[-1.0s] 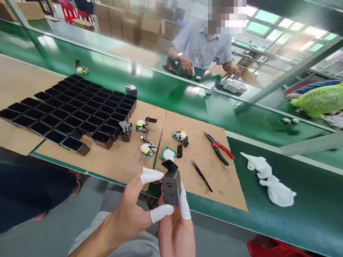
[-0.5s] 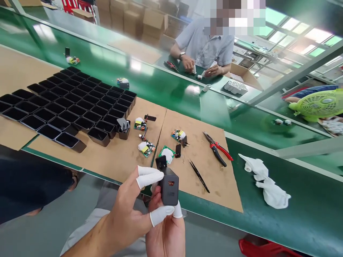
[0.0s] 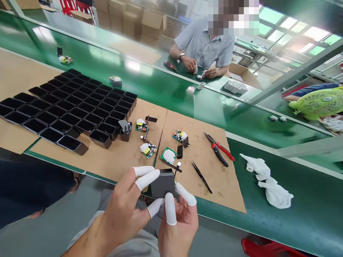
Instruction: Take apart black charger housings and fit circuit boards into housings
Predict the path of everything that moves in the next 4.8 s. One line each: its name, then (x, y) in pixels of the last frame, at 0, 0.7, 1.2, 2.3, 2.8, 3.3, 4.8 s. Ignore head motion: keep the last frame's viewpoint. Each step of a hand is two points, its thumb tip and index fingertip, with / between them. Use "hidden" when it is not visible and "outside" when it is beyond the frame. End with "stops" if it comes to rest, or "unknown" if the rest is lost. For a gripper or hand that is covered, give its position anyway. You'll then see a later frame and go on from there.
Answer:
black charger with plug lid: (163, 184) (153, 186) (165, 193) (148, 189) (148, 189) (148, 191) (146, 177)
black tweezers: (202, 178) (204, 180) (187, 191) (187, 223) (176, 210) (172, 208) (201, 185)
left hand: (156, 192)/(158, 172) (156, 198)/(152, 177) (160, 206)/(164, 178) (155, 200)/(136, 175) (152, 198)/(144, 184) (148, 196)/(144, 186) (147, 182)/(139, 167)
right hand: (165, 193)/(176, 186) (199, 176)/(199, 178) (176, 191)/(170, 179) (177, 216)/(171, 212) (179, 208)/(174, 228) (163, 199)/(157, 212) (196, 181)/(193, 175)

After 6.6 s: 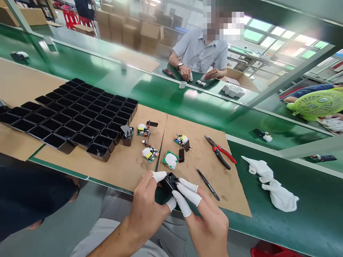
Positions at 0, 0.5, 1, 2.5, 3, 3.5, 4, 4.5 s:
black charger with plug lid: (167, 186) (167, 186) (169, 186) (190, 183) (190, 188) (197, 196) (189, 185) (189, 195)
left hand: (168, 189)/(166, 177) (168, 188)/(166, 182) (167, 190)/(168, 185) (153, 183)/(152, 169) (144, 172)/(145, 168) (144, 175)/(145, 171) (143, 176)/(144, 171) (175, 212)/(177, 180)
right hand: (181, 195)/(176, 183) (186, 198)/(178, 202) (186, 197)/(180, 202) (192, 195)/(197, 186) (197, 191)/(198, 182) (204, 198)/(198, 191) (190, 197)/(195, 192) (186, 202)/(206, 202)

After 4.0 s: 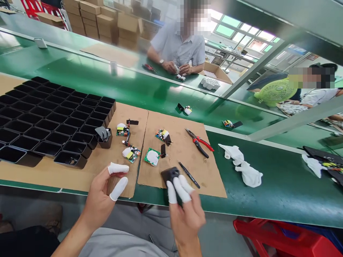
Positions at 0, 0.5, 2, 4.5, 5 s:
black charger with plug lid: (170, 176) (167, 184) (138, 206) (130, 229) (127, 222)
left hand: (124, 175)/(126, 170) (158, 205)/(157, 174) (134, 205)/(142, 190) (132, 228)/(136, 211) unknown
right hand: (172, 188)/(175, 183) (167, 194)/(185, 190) (147, 230)/(154, 211) unknown

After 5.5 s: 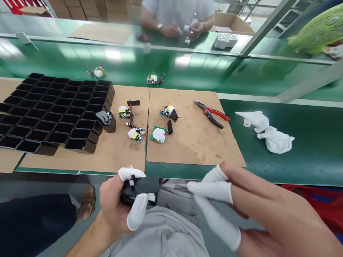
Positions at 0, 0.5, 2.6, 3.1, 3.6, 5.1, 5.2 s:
black charger with plug lid: (139, 191) (154, 169) (159, 54) stops
black charger with plug lid: (108, 122) (108, 122) (108, 122) (108, 122) (108, 122) (159, 175) (155, 175)
black tweezers: (196, 187) (206, 154) stops
left hand: (144, 190)/(142, 182) (153, 170)/(154, 166) unknown
right hand: (202, 183)/(192, 188) (180, 179)/(177, 169) (180, 58)/(183, 55) unknown

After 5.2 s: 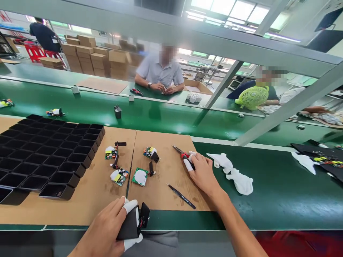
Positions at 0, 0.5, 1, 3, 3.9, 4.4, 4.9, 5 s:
black charger with plug lid: (130, 223) (127, 222) (109, 224) (101, 231) (101, 243) (105, 246) (103, 243) (105, 249)
red and black needle-nose pliers: (185, 156) (185, 175) (175, 212) (161, 218) hidden hidden hidden (162, 212)
left hand: (130, 226)/(134, 207) (122, 223)/(130, 206) (123, 231)/(120, 200) (102, 200)/(109, 218) outside/(112, 211) outside/(112, 215) (93, 248)/(111, 220) outside/(111, 219)
right hand: (187, 162)/(186, 166) (188, 180)/(189, 185) (183, 214)/(170, 227) (160, 224)/(171, 236) unknown

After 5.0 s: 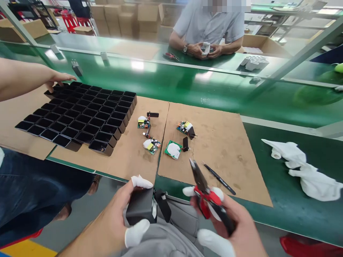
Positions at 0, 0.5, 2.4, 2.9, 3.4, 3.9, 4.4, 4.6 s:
black charger with plug lid: (142, 206) (143, 215) (141, 203) (143, 202) (146, 198) (154, 192) (166, 192) (169, 190)
red and black needle-nose pliers: (208, 196) (181, 185) hidden hidden (186, 218) (188, 209) (198, 203) (202, 203)
left hand: (144, 223)/(146, 185) (142, 243)/(142, 197) (132, 214)/(147, 184) (132, 214)/(147, 189) (133, 209)/(148, 190) (140, 201)/(150, 192) (157, 191)/(166, 183) (161, 186)/(167, 181)
right hand: (193, 228)/(194, 198) (161, 212)/(169, 190) unknown

